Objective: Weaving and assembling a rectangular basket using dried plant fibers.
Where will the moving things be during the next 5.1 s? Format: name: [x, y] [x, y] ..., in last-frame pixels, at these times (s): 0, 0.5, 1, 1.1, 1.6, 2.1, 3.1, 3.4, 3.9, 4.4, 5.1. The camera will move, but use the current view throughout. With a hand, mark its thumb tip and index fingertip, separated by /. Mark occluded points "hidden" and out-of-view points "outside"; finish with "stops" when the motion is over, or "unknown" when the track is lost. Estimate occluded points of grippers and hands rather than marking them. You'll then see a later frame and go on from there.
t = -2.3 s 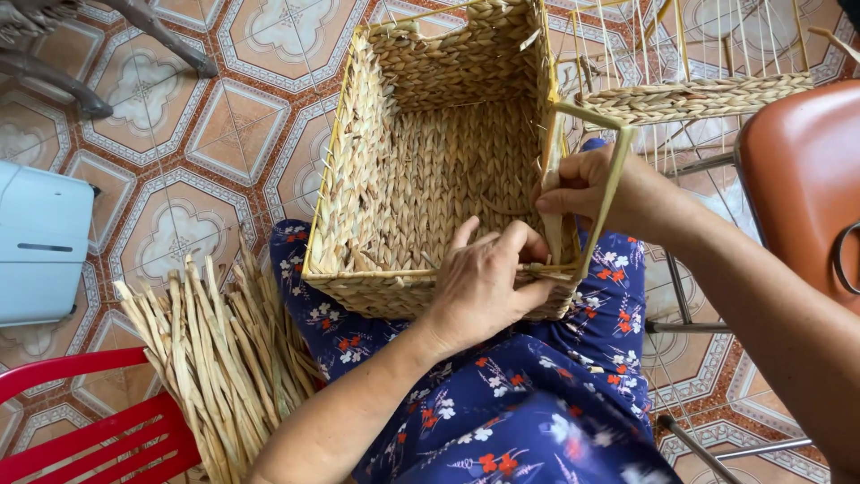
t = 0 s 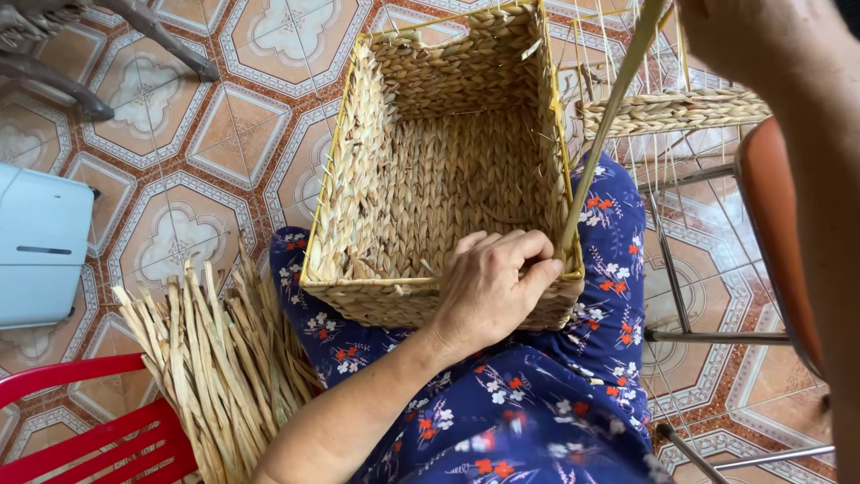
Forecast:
long dried fiber strand: hidden [608, 101] [568, 147] [572, 151] [573, 193] [567, 258] [624, 151] [641, 120] [684, 138] [617, 207] [586, 273]
left hand: [559, 265]/[542, 269] [557, 260]/[543, 256] [556, 263]/[540, 254] [556, 267]/[540, 255] [558, 268]/[544, 262] [553, 265]/[537, 262] [562, 289]/[556, 278] [559, 285]/[548, 271] [559, 291]/[546, 281] [556, 290]/[538, 267] [550, 292]/[544, 260]

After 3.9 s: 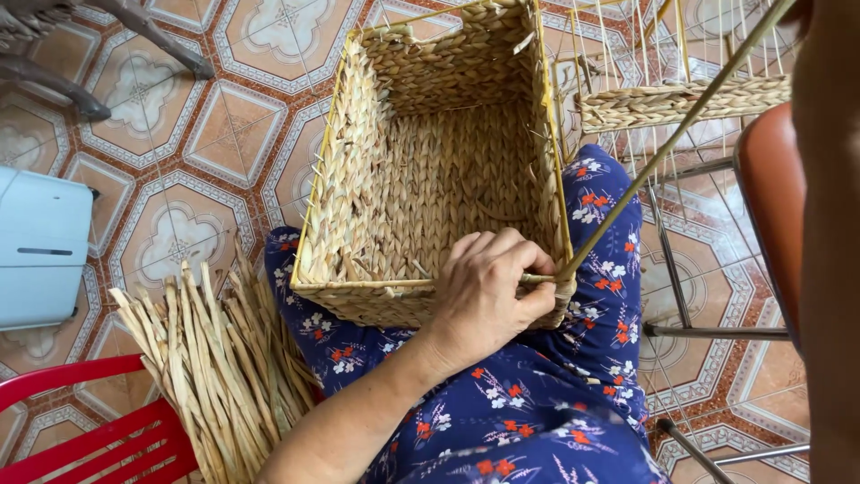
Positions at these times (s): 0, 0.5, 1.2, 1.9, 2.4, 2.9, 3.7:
long dried fiber strand: [679, 130] [612, 202] [581, 269] [650, 178] [608, 158] [699, 373] [581, 98]
left hand: [554, 288]/[540, 278] [551, 287]/[532, 265] [544, 290]/[537, 258] [571, 308]/[548, 275] [564, 267]/[544, 264] [567, 273]/[541, 268] [543, 289]/[549, 266]
right hand: outside/[703, 32] [585, 125]/[569, 132] [536, 194]/[526, 196] [657, 247]/[651, 193] [572, 313]/[582, 301] [622, 345]/[624, 306] [578, 96]/[562, 115]

